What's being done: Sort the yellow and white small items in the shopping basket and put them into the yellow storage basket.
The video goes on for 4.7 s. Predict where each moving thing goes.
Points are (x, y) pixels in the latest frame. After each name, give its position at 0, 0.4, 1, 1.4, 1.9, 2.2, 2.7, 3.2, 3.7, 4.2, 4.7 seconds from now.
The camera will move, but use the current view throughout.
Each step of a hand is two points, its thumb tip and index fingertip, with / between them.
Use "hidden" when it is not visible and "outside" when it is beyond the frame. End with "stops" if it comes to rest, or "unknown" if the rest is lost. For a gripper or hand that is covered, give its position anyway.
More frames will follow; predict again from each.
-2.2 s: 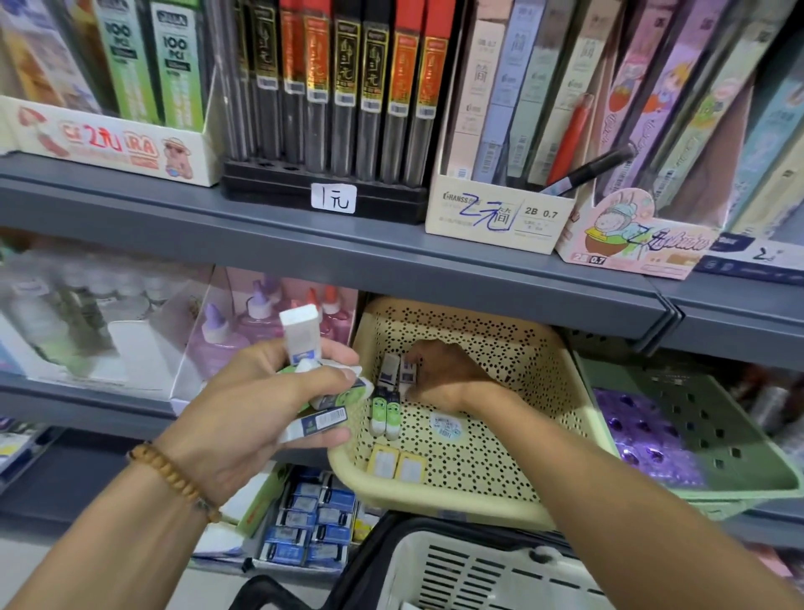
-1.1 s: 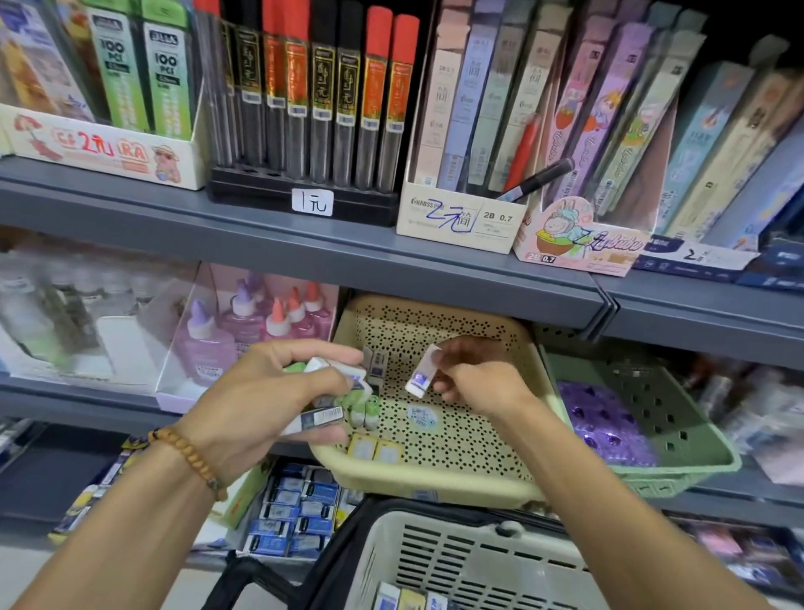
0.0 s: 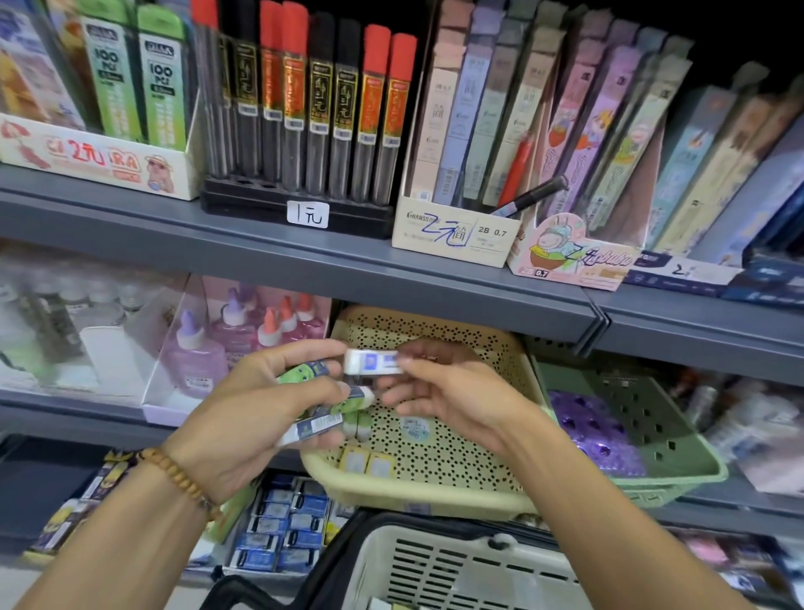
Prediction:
white eraser with blue label: (373, 362) (410, 391) (400, 374) stops
green and white eraser: (352, 400) (327, 375) (322, 373) (325, 377) (341, 374) (397, 401) (378, 420) stops
green and white eraser: (312, 428) (291, 403) (288, 401) (288, 406) (302, 408) (301, 410) (303, 407) (338, 397) (400, 422) (390, 420) (388, 425)
green and white eraser: hidden hidden hidden hidden hidden hidden hidden hidden (310, 382) (318, 377) (335, 385)
green and white erasers: (301, 374) (268, 350) (261, 348) (260, 355) (284, 358) (294, 357) (281, 356) (305, 358) (284, 357) (281, 360) (294, 363)
left hand: (352, 388)/(356, 347) (324, 364)/(319, 340) (322, 360)/(318, 341) (322, 364)/(320, 340) (337, 364)/(334, 345) (317, 351)/(330, 324) (317, 359)/(313, 335) (339, 357)/(334, 324) (327, 352)/(300, 337) (320, 371)/(291, 329) (340, 375)/(327, 343)
right hand: (393, 361)/(386, 363) (420, 371)/(419, 382) (393, 393)/(394, 376) (349, 433)/(347, 394) (322, 384)/(316, 364) (390, 395)/(398, 398) (385, 413)/(390, 426) (328, 406)/(349, 371) (401, 411)/(406, 422) (394, 427)/(396, 402) (382, 361)/(374, 354)

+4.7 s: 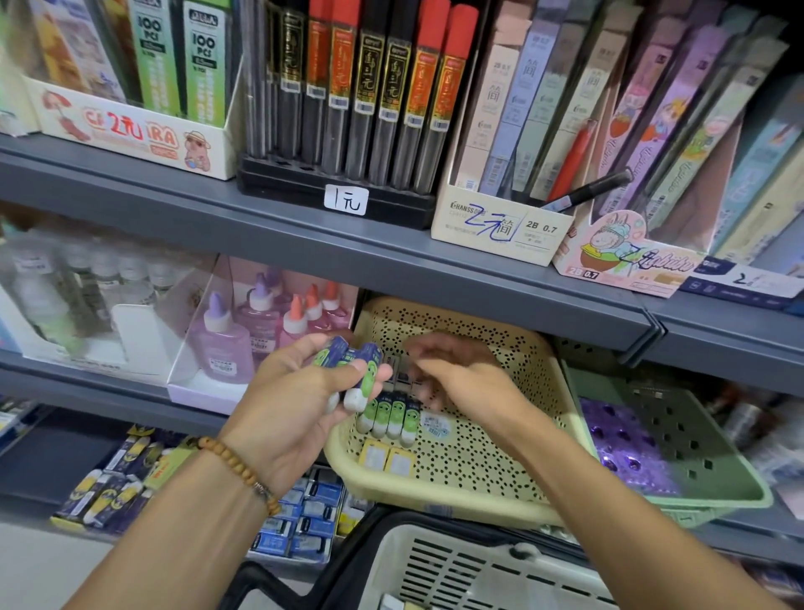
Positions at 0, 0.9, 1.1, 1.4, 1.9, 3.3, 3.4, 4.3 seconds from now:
green and white eraser: (362, 379) (426, 421) stops
green and white erasers: (329, 356) (344, 363) (349, 364) (368, 372) (391, 389) (444, 431) stops
left hand: (367, 369)/(354, 335) (373, 382)/(382, 362) (378, 373)/(390, 367) (401, 366)/(411, 367) (408, 391)/(405, 371) (429, 493)/(411, 478) (429, 487)/(419, 469) outside/(441, 601)
right hand: (409, 356)/(400, 349) (427, 396)/(428, 395) (407, 351)/(399, 355) (393, 371)/(385, 378) (399, 377)/(400, 369) (435, 406)/(432, 400) (445, 393)/(440, 396) outside

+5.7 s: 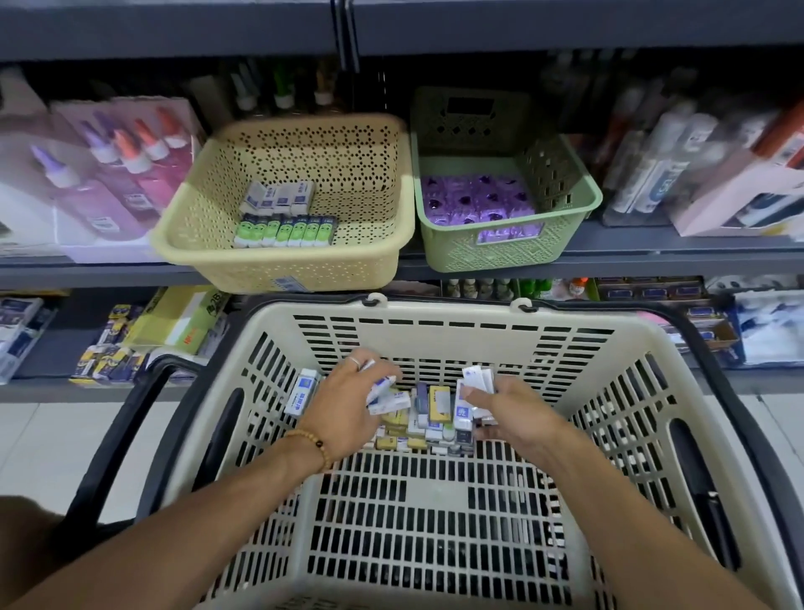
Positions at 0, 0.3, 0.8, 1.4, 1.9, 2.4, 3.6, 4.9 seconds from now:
white erasers with blue labels: (474, 392) (450, 355) (320, 180) (326, 188) (340, 195) (331, 195) hidden hidden
white eraser with blue label: (391, 402) (373, 404) (204, 288) (140, 166) (138, 167) (139, 166) (274, 186) hidden
green and white eraser: hidden hidden hidden (48, 91) (49, 104) (52, 106) (19, 114) (98, 144)
green and white eraser: hidden hidden hidden hidden hidden hidden (84, 154) (136, 172)
white erasers with blue labels: (376, 381) (350, 371) (147, 251) (97, 133) (98, 132) (98, 130) (54, 135) (97, 138)
white eraser with blue label: hidden hidden (117, 251) (71, 141) (74, 145) (75, 144) (33, 154) hidden
yellow eraser: hidden hidden (165, 330) (118, 199) (121, 202) (123, 199) (86, 198) (126, 212)
left hand: (372, 410)/(399, 375) (364, 410)/(378, 356) (208, 309)/(182, 216) (152, 187)/(116, 104) (133, 177)/(128, 115) (155, 175)/(105, 111) (103, 181)/(68, 115) (132, 190)/(149, 124)
right hand: (460, 390)/(454, 395) (437, 348)/(423, 345) (304, 173)/(302, 170) (320, 194)/(325, 188) (329, 184)/(346, 186) (345, 211)/(339, 199) (275, 171)/(278, 166) (176, 161)/(172, 157)

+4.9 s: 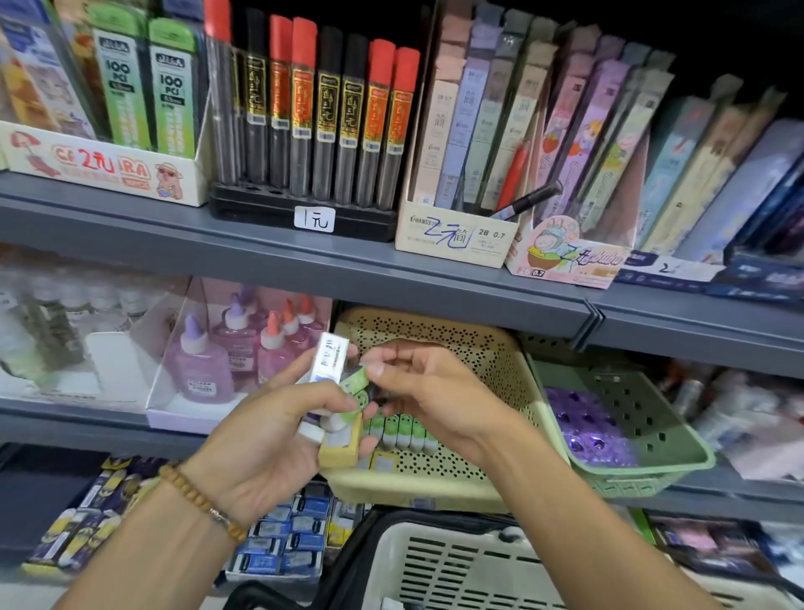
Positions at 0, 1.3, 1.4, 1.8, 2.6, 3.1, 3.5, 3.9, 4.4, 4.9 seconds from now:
green and white eraser: (356, 381) (445, 434) stops
green and white eraser: (359, 399) (351, 376) (353, 376) (355, 384) (356, 411) (359, 413) stops
white erasers with blue labels: (329, 360) (326, 356) (327, 356) (329, 360) (302, 353) (310, 363) (330, 374) (385, 361) (416, 383) (417, 380)
white eraser with blue label: hidden hidden hidden hidden hidden hidden hidden (328, 387) (311, 368) (322, 361)
yellow eraser: (339, 439) (335, 421) (335, 421) (337, 427) (304, 414) (318, 422) (328, 440) (331, 434) (313, 424) (312, 407)
left hand: (362, 423)/(372, 348) (353, 396)/(354, 338) (355, 396)/(354, 337) (360, 405)/(369, 347) (330, 379)/(328, 351) (350, 387)/(348, 355) (361, 415)/(370, 380) (364, 422)/(371, 380) (342, 364)/(343, 377) (332, 368)/(341, 354)
right hand: (361, 371)/(358, 366) (452, 418)/(446, 414) (460, 407)/(451, 405) (366, 377)/(362, 375) (372, 396)/(365, 394) (322, 367)/(323, 351) (340, 385)/(337, 361) (401, 368)/(388, 362) (420, 377)/(416, 378) (424, 377)/(419, 371)

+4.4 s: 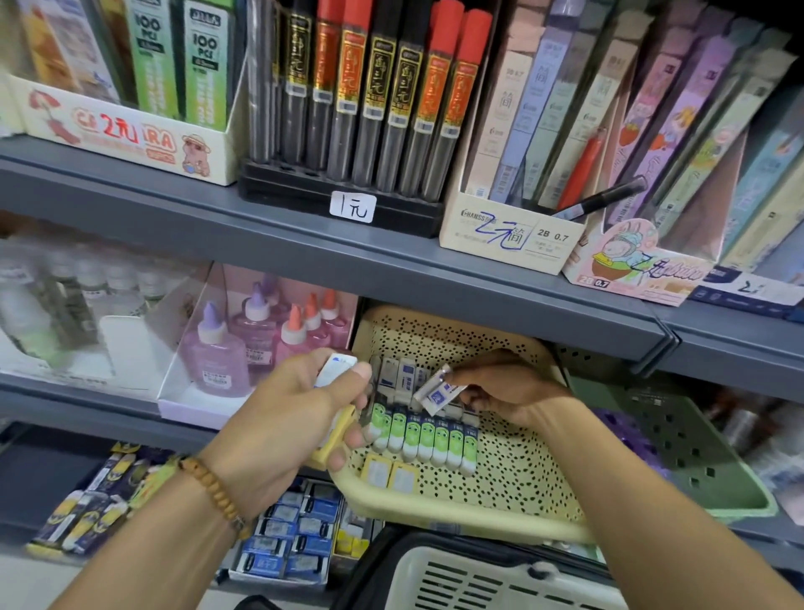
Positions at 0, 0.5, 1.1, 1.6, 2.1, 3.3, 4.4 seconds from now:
white eraser with blue label: (335, 371) (347, 363) (388, 381) (473, 395) hidden (469, 402) (469, 402)
yellow eraser: (334, 434) (334, 413) (364, 434) (376, 395) (393, 406) hidden hidden
left hand: (370, 369)/(369, 384) (358, 373)/(368, 357) (403, 398)/(416, 379) (382, 398)/(379, 364) (402, 402)/(398, 392) (504, 554)/(520, 531) outside
right hand: (445, 384)/(440, 385) (449, 385)/(444, 378) (398, 365)/(393, 375) (472, 380)/(460, 378) (395, 388)/(388, 385) (539, 464)/(525, 473) outside

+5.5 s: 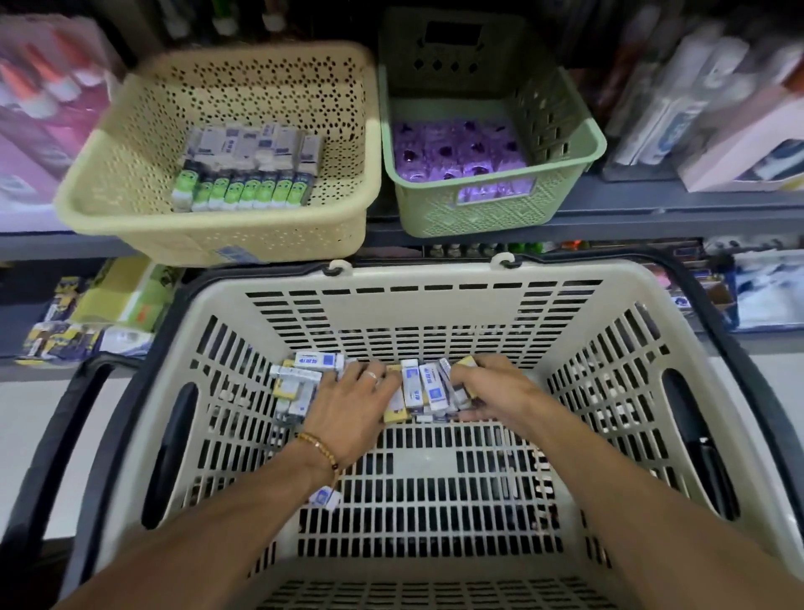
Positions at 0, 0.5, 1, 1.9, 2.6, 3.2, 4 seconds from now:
bunch of yellow and white erasers: (371, 384) (374, 381) (205, 351) outside outside outside outside
green and white erasers: (455, 384) (447, 375) hidden (71, 148) (116, 161) (61, 158) (23, 134)
yellow eraser: (466, 369) (435, 317) (356, 187) hidden (283, 163) (235, 162) (271, 150)
left hand: (376, 423)/(395, 380) (387, 403)/(399, 371) (256, 328)/(235, 275) outside outside outside outside
right hand: (445, 379)/(444, 380) (443, 368)/(451, 368) (291, 216)/(308, 216) (200, 163)/(216, 177) (260, 189)/(280, 188) (201, 197)/(242, 204) (255, 144)/(242, 137)

